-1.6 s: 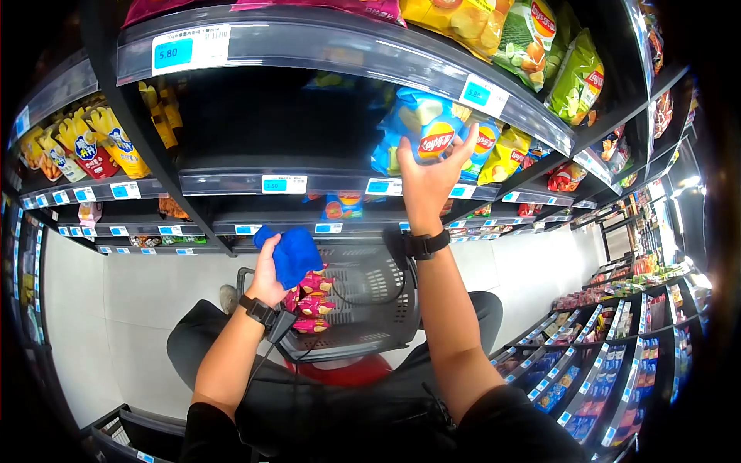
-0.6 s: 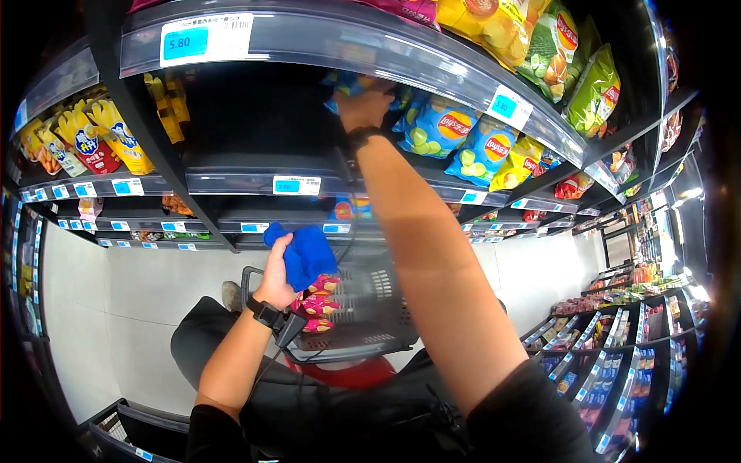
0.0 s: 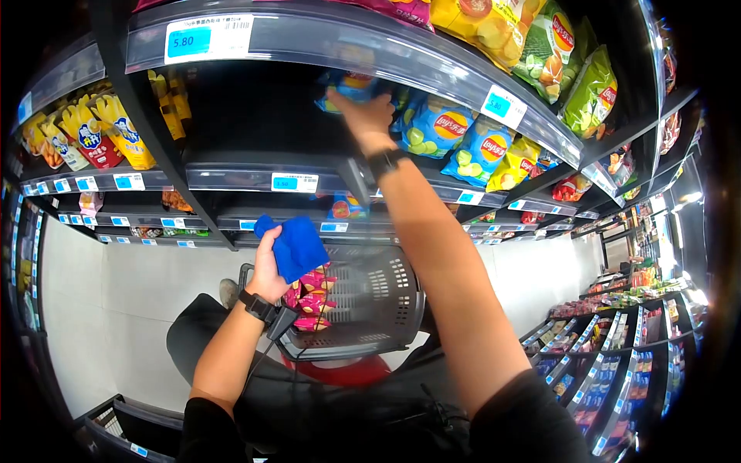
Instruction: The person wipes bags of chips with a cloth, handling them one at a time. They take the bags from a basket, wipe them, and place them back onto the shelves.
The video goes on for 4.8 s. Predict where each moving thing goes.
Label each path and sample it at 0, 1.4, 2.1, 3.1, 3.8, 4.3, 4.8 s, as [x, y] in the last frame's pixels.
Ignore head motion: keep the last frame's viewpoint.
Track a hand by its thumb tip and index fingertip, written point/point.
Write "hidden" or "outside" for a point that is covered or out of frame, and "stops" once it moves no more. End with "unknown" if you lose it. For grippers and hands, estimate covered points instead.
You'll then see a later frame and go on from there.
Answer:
blue cloth: [295, 245] [421, 293] [421, 287] [464, 256] [454, 252] [465, 271] [432, 292]
blue Lay's chip bag: [351, 91] [374, 97] stops
pink Lay's chip bag: [315, 304] [315, 304] [315, 304] [315, 304] [327, 303] [398, 289] [422, 307]
left hand: [278, 227]/[300, 225] [405, 289]/[408, 283] [420, 283]/[411, 270] [310, 321]/[309, 316] [323, 325]/[322, 317] [387, 296]/[385, 295] [425, 290]/[421, 291]
right hand: [330, 96]/[388, 93] [444, 289]/[431, 263] [422, 279]/[401, 276] [483, 254]/[466, 240] [473, 246]/[456, 236] [479, 280]/[450, 265] [435, 276]/[412, 276]

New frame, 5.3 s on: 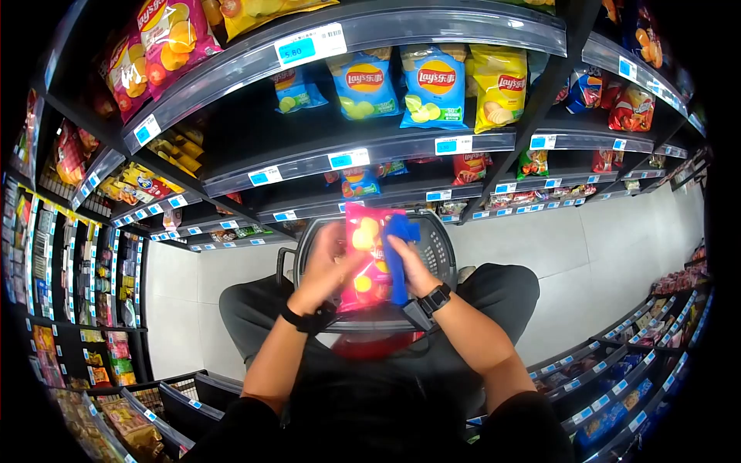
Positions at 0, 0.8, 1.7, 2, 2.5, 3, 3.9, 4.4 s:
blue cloth: [399, 255] [378, 267] [396, 255] [383, 262] [383, 268] [402, 245] [405, 247] [384, 260]
pink Lay's chip bag: [367, 259] [347, 247] [356, 250] [355, 262] [358, 266] [356, 249] [366, 255] [346, 249]
left hand: [363, 255]/[343, 218] [357, 264]/[336, 232] [339, 244]/[333, 221] [355, 272]/[351, 244] [347, 271]/[357, 255] [339, 250]/[339, 233] [377, 276]/[354, 246] [332, 247]/[305, 231]
right hand: [387, 240]/[380, 233] [362, 266]/[358, 256] [381, 269]/[365, 265] [368, 280]/[363, 242] [368, 283]/[361, 249] [414, 226]/[394, 227] [405, 236]/[385, 234] [385, 245]/[366, 247]

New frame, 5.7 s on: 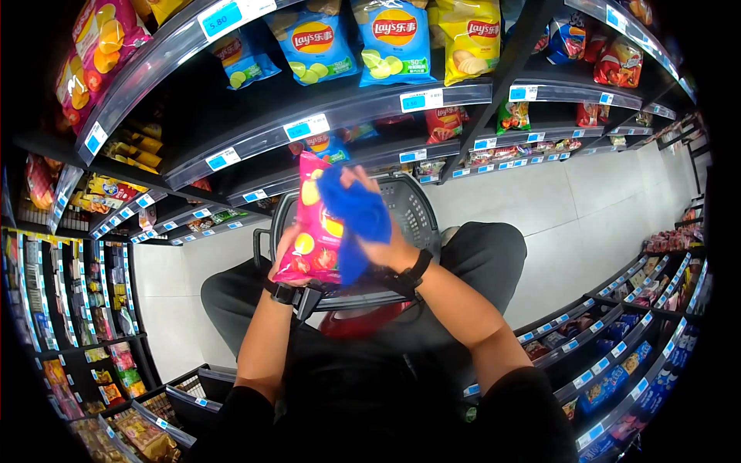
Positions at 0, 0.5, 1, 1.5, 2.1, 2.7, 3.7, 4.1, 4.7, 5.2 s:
blue cloth: [355, 218] [388, 183] [379, 184] [368, 197] [364, 199] [354, 195] [359, 221] [392, 219] [387, 215] [383, 209]
pink Lay's chip bag: [314, 226] [334, 218] [304, 207] [181, 109] hidden hidden hidden hidden hidden hidden
left hand: [299, 220]/[327, 211] [308, 212]/[324, 201] [299, 228]/[298, 198] [170, 105]/[173, 97] [174, 79]/[174, 72] [171, 89]/[175, 82] [349, 219]/[348, 201] [400, 259]/[404, 227] [364, 229]/[375, 223] [354, 222]/[358, 221]
right hand: [346, 225]/[342, 185] [367, 186]/[366, 174] [367, 188]/[363, 175] [357, 203]/[357, 190] [354, 208]/[357, 201] [355, 201]/[344, 189] [369, 222]/[354, 219] [384, 210]/[366, 207] [378, 214]/[368, 200] [376, 216]/[370, 195]

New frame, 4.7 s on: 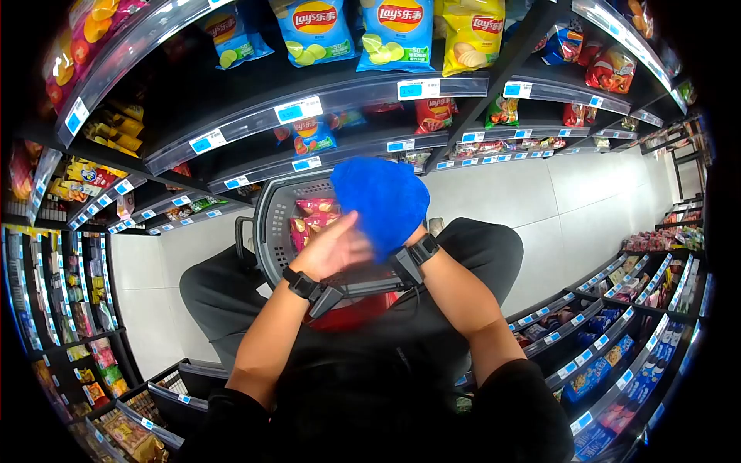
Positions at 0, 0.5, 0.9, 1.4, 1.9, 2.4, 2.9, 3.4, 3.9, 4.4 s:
blue cloth: [380, 203] [376, 197] [394, 186] [387, 171] [390, 177] [370, 189] [385, 195] [391, 220] [370, 204] [338, 231]
pink Lay's chip bag: [300, 233] [300, 233] [300, 233] [300, 231] [300, 227] [291, 195] [345, 212] [356, 238] [335, 237] [309, 233]
left hand: [356, 217]/[366, 211] [347, 209]/[350, 208] [306, 225]/[299, 226] [300, 247]/[296, 247] [304, 235]/[297, 237] [276, 218]/[275, 225] [371, 273]/[367, 269] [356, 276]/[379, 219] [330, 218]/[339, 206] [303, 218]/[324, 211]
right hand: [371, 201]/[360, 187] [369, 204]/[362, 182] [418, 173]/[389, 165] [414, 156]/[384, 146] [414, 158]/[384, 151] [389, 171]/[366, 166] [380, 183]/[349, 179] [367, 198]/[336, 205] [371, 200]/[352, 196] [333, 264]/[331, 236]

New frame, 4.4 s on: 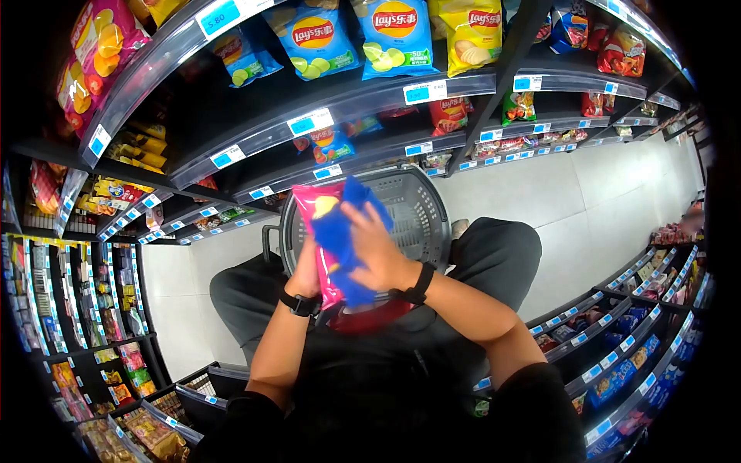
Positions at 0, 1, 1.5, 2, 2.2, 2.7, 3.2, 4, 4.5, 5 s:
blue cloth: [350, 237] [385, 202] [388, 240] [378, 226] [366, 234] [368, 215] [350, 236] [363, 219] [394, 214] [382, 206]
pink Lay's chip bag: [326, 240] [361, 256] [334, 226] [325, 220] [326, 223] [347, 241] [327, 230] [343, 229] [354, 221] [319, 224]
left hand: [318, 226]/[340, 218] [351, 234]/[363, 216] [307, 204]/[316, 194] [315, 242]/[301, 193] [322, 228]/[301, 188] [343, 242]/[334, 205] [315, 238]/[337, 218] [324, 221]/[351, 212] [335, 231]/[350, 213] [300, 236]/[317, 219]
right hand: [345, 269]/[343, 242] [393, 194]/[366, 191] [371, 203]/[344, 205] [357, 202]/[339, 189] [357, 215]/[341, 197] [367, 211]/[363, 180] [349, 257]/[354, 227] [357, 224]/[354, 198] [384, 187]/[361, 188] [359, 199]/[350, 182]

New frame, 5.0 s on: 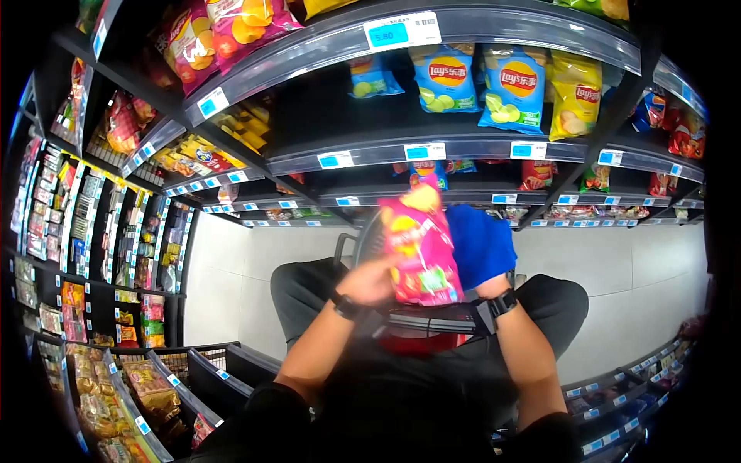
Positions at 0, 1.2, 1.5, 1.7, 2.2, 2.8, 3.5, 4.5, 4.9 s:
blue cloth: [479, 244] [480, 222] [484, 220] [484, 235] [483, 240] [520, 243] [520, 224] [491, 239] [498, 245]
pink Lay's chip bag: [420, 247] [328, 99] [314, 78] stops
pink Lay's chip bag: hidden [420, 255] [420, 255] [420, 255] [420, 255] [420, 255] [427, 253] [461, 224] [487, 243]
left hand: [402, 253]/[416, 242] [282, 76]/[285, 72] [274, 99]/[278, 92] [430, 214]/[429, 208] [512, 264]/[507, 259] [409, 241]/[410, 236] [414, 253]/[416, 249] [437, 242]/[440, 241] [475, 276]/[489, 232]
right hand: [462, 234]/[456, 216] [498, 199]/[473, 190] [477, 213]/[463, 198] [462, 233]/[463, 214] [482, 256]/[463, 247] [526, 224]/[508, 205] [545, 200]/[518, 184] [491, 216]/[478, 207] [484, 233]/[463, 224]

